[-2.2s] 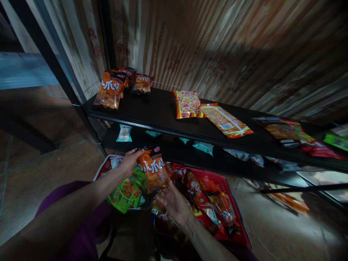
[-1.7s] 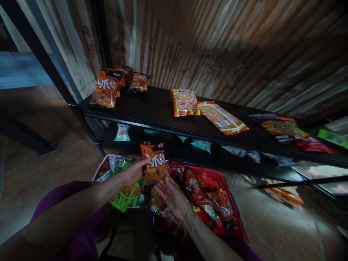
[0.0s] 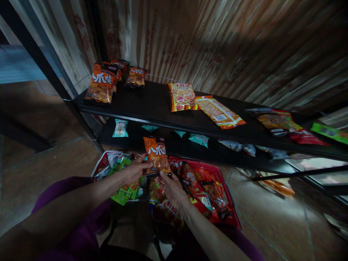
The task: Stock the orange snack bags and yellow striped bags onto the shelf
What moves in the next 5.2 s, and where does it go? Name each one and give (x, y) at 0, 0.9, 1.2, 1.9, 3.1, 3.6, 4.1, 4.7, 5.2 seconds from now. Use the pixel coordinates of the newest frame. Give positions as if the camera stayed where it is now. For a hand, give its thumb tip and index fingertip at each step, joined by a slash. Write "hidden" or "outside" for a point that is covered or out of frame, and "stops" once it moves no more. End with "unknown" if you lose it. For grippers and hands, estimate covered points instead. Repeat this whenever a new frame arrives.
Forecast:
orange snack bag: (157, 157) (156, 157) (156, 156) (156, 157) (158, 164) (148, 164) (137, 151) (138, 155) (137, 163)
left hand: (155, 165)/(154, 155) (155, 165)/(155, 157) (154, 165)/(153, 155) (153, 171)/(154, 156) (145, 172)/(149, 153) (148, 181)/(147, 150) (133, 158)/(142, 156) (127, 142)/(130, 139) (129, 144)/(130, 140)
right hand: (161, 172)/(164, 170) (158, 175)/(159, 170) (162, 172)/(161, 169) (160, 176)/(156, 174) (174, 147)/(177, 153) (156, 144)/(156, 145) (150, 164)/(148, 162) (147, 176)/(152, 168) (152, 178)/(154, 171)

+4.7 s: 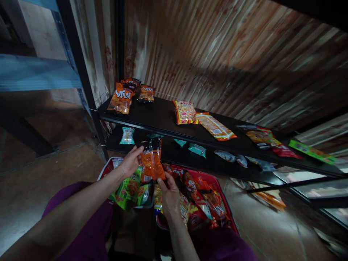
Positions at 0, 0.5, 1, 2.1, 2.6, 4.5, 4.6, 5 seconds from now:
orange snack bag: (152, 159) (151, 167) (155, 181) (156, 162) (154, 161) (161, 163) (161, 164) (157, 167)
left hand: (145, 148)/(146, 146) (145, 150)/(145, 146) (152, 156)/(152, 153) (156, 172)/(155, 161) (153, 167)/(151, 161) (155, 181)/(158, 165) (155, 175)/(156, 163) (150, 162)/(153, 162)
right hand: (159, 179)/(162, 172) (165, 180)/(164, 175) (159, 155)/(161, 158) (169, 157)/(165, 158) (157, 177)/(159, 174) (153, 175)/(165, 161) unknown

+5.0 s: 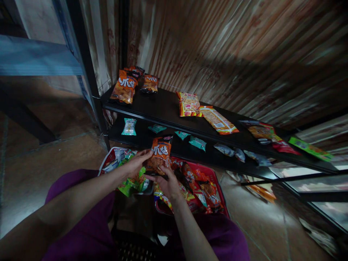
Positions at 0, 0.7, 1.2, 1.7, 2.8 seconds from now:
orange snack bag: (159, 157) (155, 157) (156, 157) (149, 158) (154, 82)
left hand: (153, 151)/(155, 152) (153, 151)/(152, 146) (154, 151)/(154, 146) (150, 144)/(148, 141) (152, 91)/(150, 81)
right hand: (161, 167)/(159, 158) (160, 171)/(160, 165) (156, 167)/(157, 163) (152, 165)/(151, 161) (155, 87)/(156, 89)

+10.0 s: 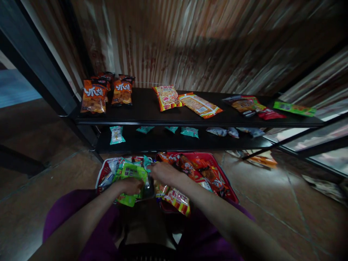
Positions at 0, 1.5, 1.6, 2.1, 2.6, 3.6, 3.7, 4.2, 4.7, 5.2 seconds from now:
orange snack bag: hidden (152, 154) (151, 155) (158, 155) (160, 163) (156, 155) (154, 156) (147, 163) (147, 164) (150, 160)
left hand: (140, 190)/(140, 187) (143, 160)/(142, 151) (143, 160)/(140, 150) (146, 162)/(145, 157) (152, 176)/(152, 168) (150, 166)/(150, 161) (142, 156)/(142, 153) (133, 146)/(131, 150) (134, 146)/(130, 152) (142, 150)/(144, 152)
right hand: (153, 176)/(150, 175) (170, 162)/(172, 148) (169, 159)/(171, 148) (171, 150)/(172, 151) (172, 149)/(171, 151) (158, 169)/(158, 169) unknown

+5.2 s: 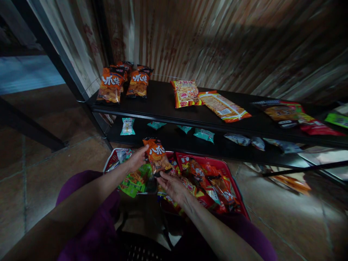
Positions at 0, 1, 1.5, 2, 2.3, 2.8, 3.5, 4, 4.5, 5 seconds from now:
orange snack bag: (158, 157) (155, 155) (152, 162) (151, 166) (151, 165) (153, 162) (159, 158) (161, 157) (155, 160) (157, 160)
left hand: (150, 146)/(153, 148) (156, 159)/(156, 154) (146, 143)/(146, 141) (145, 145)/(145, 143) (144, 142)/(143, 148) (145, 141)/(144, 145) (143, 145)/(143, 146) (148, 148)/(148, 148) (151, 150)/(149, 150) (151, 151)/(150, 148)
right hand: (160, 173)/(163, 173) (164, 170)/(163, 170) (161, 175)/(160, 173) (162, 176)/(159, 174) (163, 176)/(160, 177) (171, 170)/(167, 172) (172, 168)/(172, 169) (169, 170)/(166, 166) (157, 182)/(151, 173) (165, 171)/(164, 166)

